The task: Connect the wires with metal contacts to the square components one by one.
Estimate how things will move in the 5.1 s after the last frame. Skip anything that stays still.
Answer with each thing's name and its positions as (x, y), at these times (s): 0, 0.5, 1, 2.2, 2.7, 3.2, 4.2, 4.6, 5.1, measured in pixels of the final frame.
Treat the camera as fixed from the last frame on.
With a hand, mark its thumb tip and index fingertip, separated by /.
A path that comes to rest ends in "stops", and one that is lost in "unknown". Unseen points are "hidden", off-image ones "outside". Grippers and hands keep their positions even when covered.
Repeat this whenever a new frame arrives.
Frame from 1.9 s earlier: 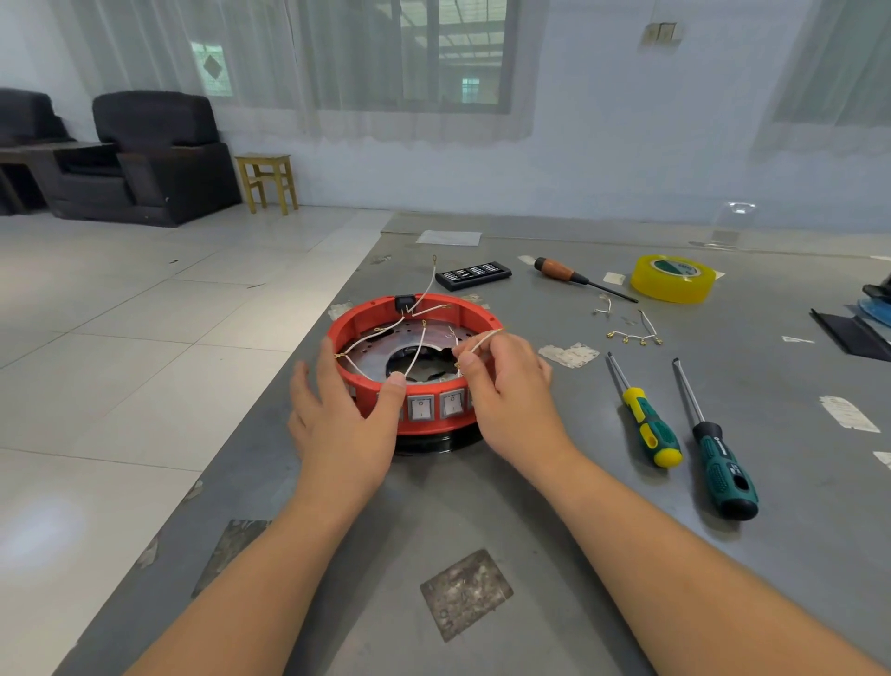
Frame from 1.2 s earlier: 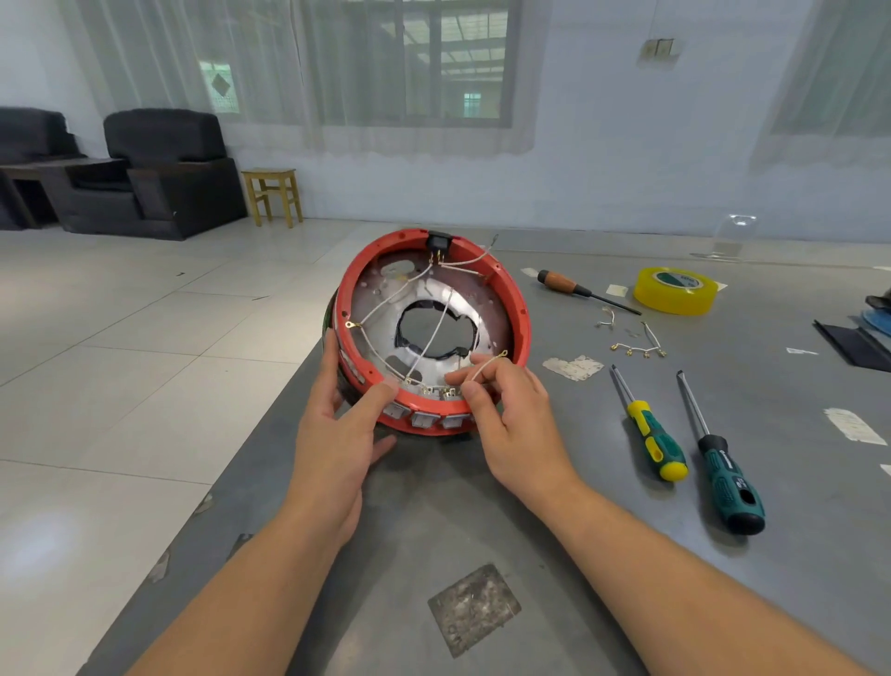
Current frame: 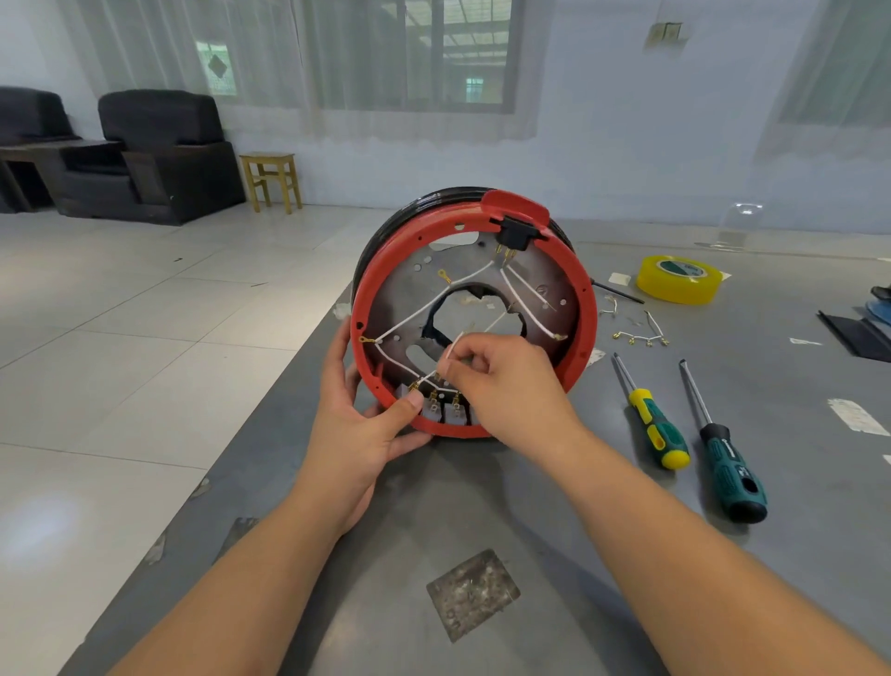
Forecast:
round red appliance housing: (473, 315) (469, 311) (473, 311) (472, 310) (479, 310) (483, 311) (467, 304) (459, 302) (453, 301)
short white wire with metal contacts: (450, 351) (456, 360) (452, 364) (448, 364) (454, 370) (457, 358) (451, 359) (448, 360) (441, 353)
left hand: (422, 398)/(360, 320) (421, 393)/(356, 322) (422, 390)/(359, 320) (411, 380)/(360, 324) (418, 375)/(360, 317) (410, 366)/(368, 316) (405, 363)/(361, 320) (398, 363)/(359, 325) (392, 363)/(358, 330)
right hand: (444, 360)/(447, 377) (454, 372)/(454, 393) (449, 372)/(449, 395) (443, 381)/(441, 400) (458, 332)/(465, 362) (469, 309)/(457, 322) (441, 343)/(441, 331) (464, 336)/(449, 314) (454, 368)/(433, 362)

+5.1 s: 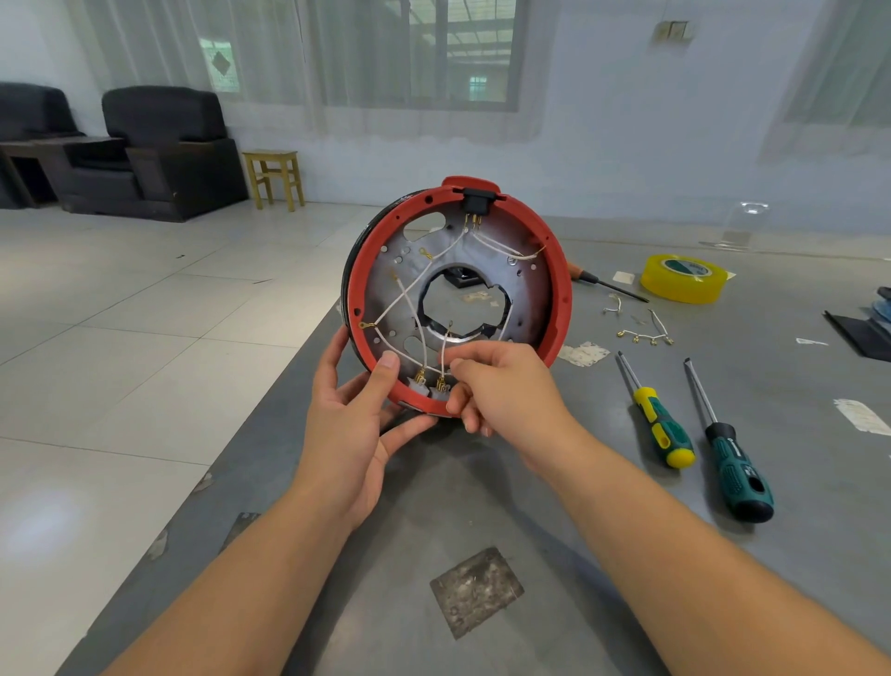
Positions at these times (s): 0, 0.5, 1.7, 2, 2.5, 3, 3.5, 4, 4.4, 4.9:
round red appliance housing: (458, 297) (453, 298) (421, 354) (422, 369) (428, 359) (426, 353) (426, 356) (417, 359) stops
short white wire with metal contacts: (444, 350) (440, 355) (407, 355) stops
bent white wire with metal contacts: (614, 304) (614, 304) (614, 304) (614, 304) (614, 304) hidden hidden hidden (525, 344) (442, 362)
left hand: (396, 359)/(362, 326) (392, 359)/(361, 330) (356, 355)/(339, 385) (364, 361)/(334, 352) (457, 396)/(457, 386) (454, 397)/(452, 378) (456, 395)/(450, 379) (448, 398)/(444, 388) (449, 391)/(452, 367) (416, 351)/(436, 362)
right hand: (458, 364)/(437, 358) (466, 367)/(436, 362) (456, 396)/(459, 378) (456, 399)/(456, 383) (539, 317)/(528, 322) (605, 312)/(607, 307) (576, 323)/(568, 318) (531, 358)/(520, 361) (538, 334)/(526, 322) (455, 380)/(447, 308)

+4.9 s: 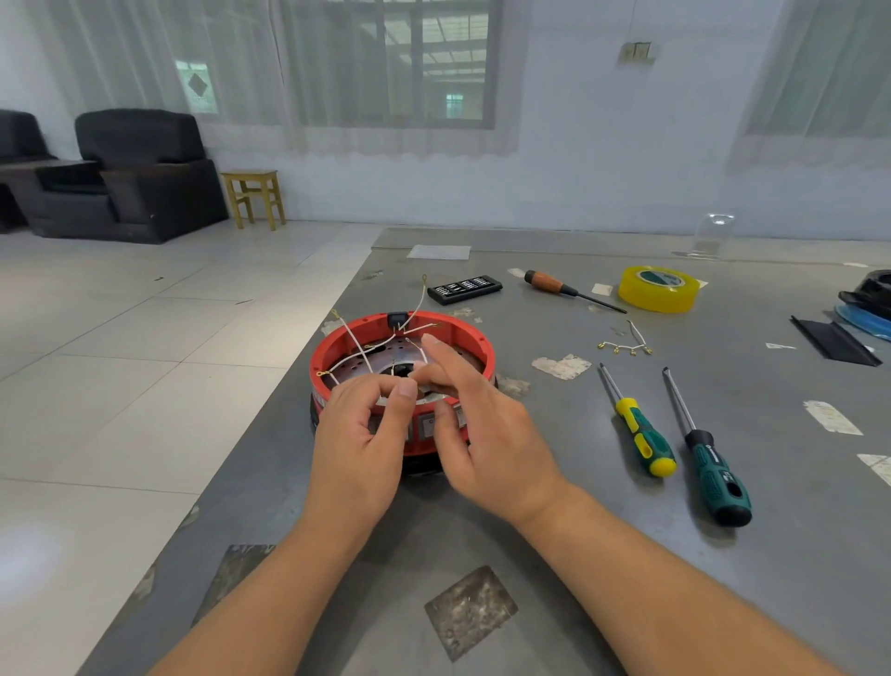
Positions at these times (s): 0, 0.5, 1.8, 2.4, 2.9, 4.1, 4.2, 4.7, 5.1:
round red appliance housing: (402, 379) (402, 379) (402, 379) (402, 379) (400, 389) (417, 341) (424, 338) (395, 310) (414, 316)
short white wire with metal contacts: (393, 369) (393, 369) (393, 369) (393, 369) (393, 369) (398, 349) (403, 350) (380, 362) (395, 371)
bent white wire with metal contacts: (429, 387) (442, 365) (435, 365) (462, 360) (465, 351) (470, 346) (472, 344) (455, 374) (457, 359)
left hand: (403, 376)/(423, 385) (410, 391)/(419, 395) (422, 389)/(426, 377) (429, 412)/(421, 381) (421, 426)/(414, 399) (425, 410)/(360, 357) (423, 398)/(317, 359) (393, 398)/(402, 399) (396, 407)/(390, 395)
right hand: (442, 401)/(432, 333) (446, 385)/(441, 387) (436, 380)/(429, 390) (445, 372)/(443, 377) (461, 370)/(463, 378) (472, 363)/(473, 377) (477, 361)/(477, 376) (464, 377)/(464, 381) (462, 360)/(457, 365)

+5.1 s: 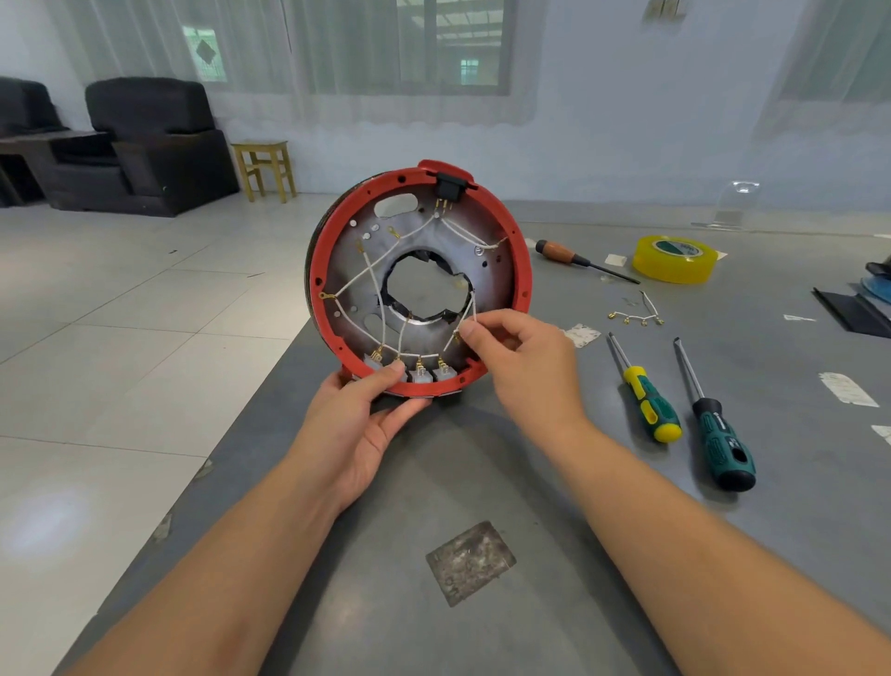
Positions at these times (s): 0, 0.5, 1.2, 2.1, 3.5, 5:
round red appliance housing: (419, 279) (429, 280) (440, 281) stops
short white wire with metal contacts: (401, 336) (409, 334) (417, 336) (419, 341) stops
bent white wire with metal contacts: (461, 321) (468, 323) (471, 322) (471, 325) (459, 342) (472, 344)
left hand: (401, 370)/(395, 359) (409, 369)/(395, 361) (417, 370)/(399, 360) stops
right hand: (467, 323)/(462, 328) (449, 334)/(453, 341) (460, 343)/(456, 333) (442, 339)/(444, 344) (440, 355)/(438, 361) (477, 352)/(446, 344)

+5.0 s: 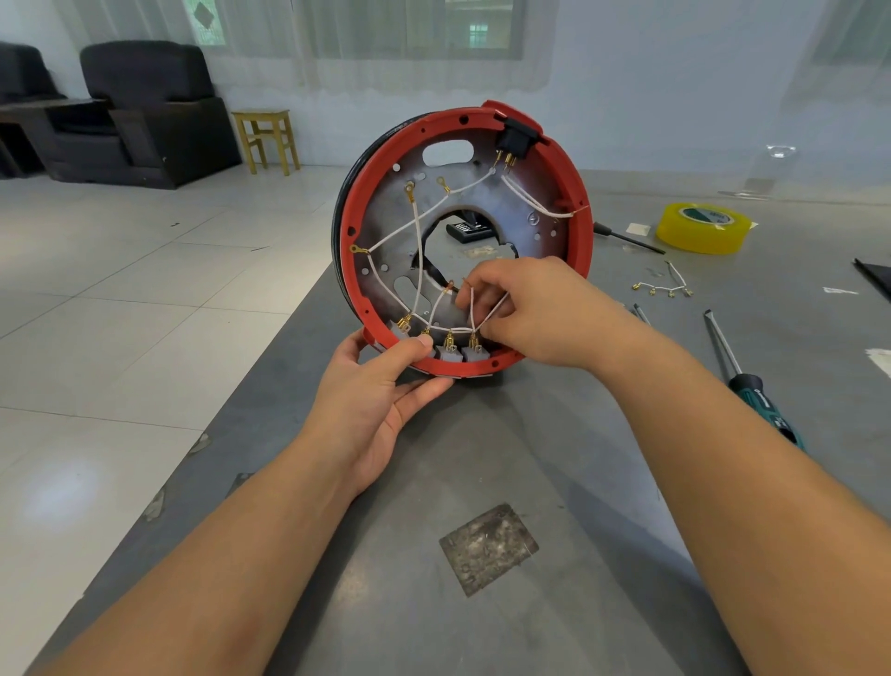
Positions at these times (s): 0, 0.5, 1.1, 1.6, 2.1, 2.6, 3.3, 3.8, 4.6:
bent white wire with metal contacts: (490, 312) (465, 305) (472, 288) (443, 299) (450, 323) (451, 309) (451, 293) (445, 305) (446, 311)
right hand: (496, 321)/(461, 312) (469, 313)/(449, 308) (478, 308)/(466, 310) (431, 330)/(430, 320) (439, 347)/(430, 343) (431, 336)/(424, 333) (458, 307)/(456, 316) (449, 313)/(448, 325) (444, 322)/(443, 332)

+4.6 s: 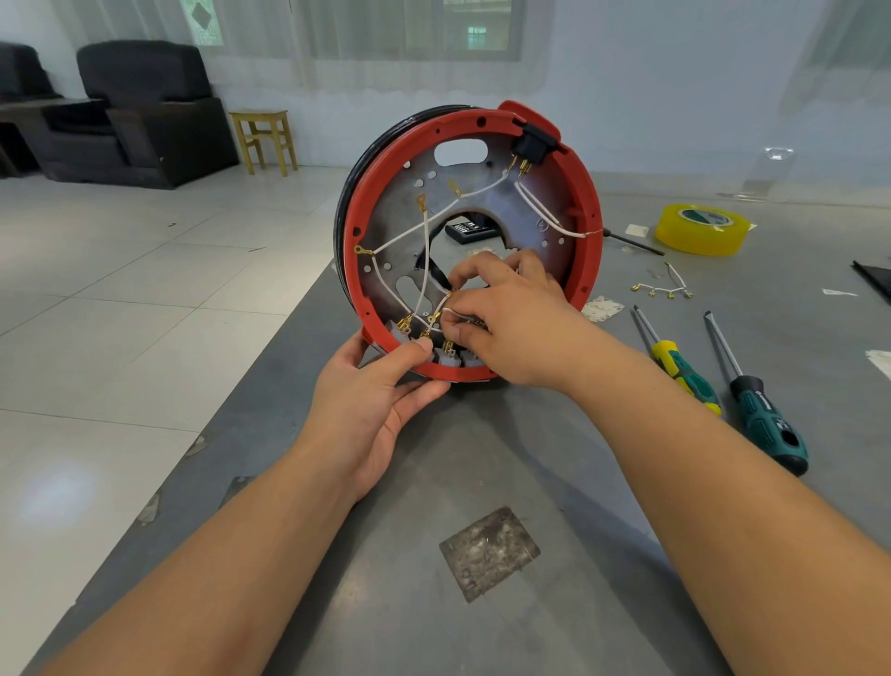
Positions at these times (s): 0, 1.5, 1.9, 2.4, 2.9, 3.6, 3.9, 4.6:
round red appliance housing: (469, 243) (460, 246) (462, 247) (457, 247) (452, 244) (447, 244) (443, 244) (436, 244)
short white wire with metal contacts: (440, 305) (421, 300) stops
bent white wire with metal contacts: (445, 312) (445, 309) (442, 307) (447, 308) (448, 306) (449, 306) (447, 309) (465, 309)
left hand: (430, 345)/(408, 322) (411, 328)/(402, 326) (411, 329)/(400, 328) (411, 332)/(402, 329) (408, 336)/(404, 333) (406, 337)/(404, 334) (405, 337)/(404, 335) (406, 326)/(385, 323)
right hand: (444, 323)/(442, 333) (461, 304)/(455, 306) (457, 309)/(451, 322) (463, 327)/(466, 335) (456, 320)/(453, 335) (454, 323)/(451, 336) (456, 328)/(451, 339) (459, 374)/(473, 346)

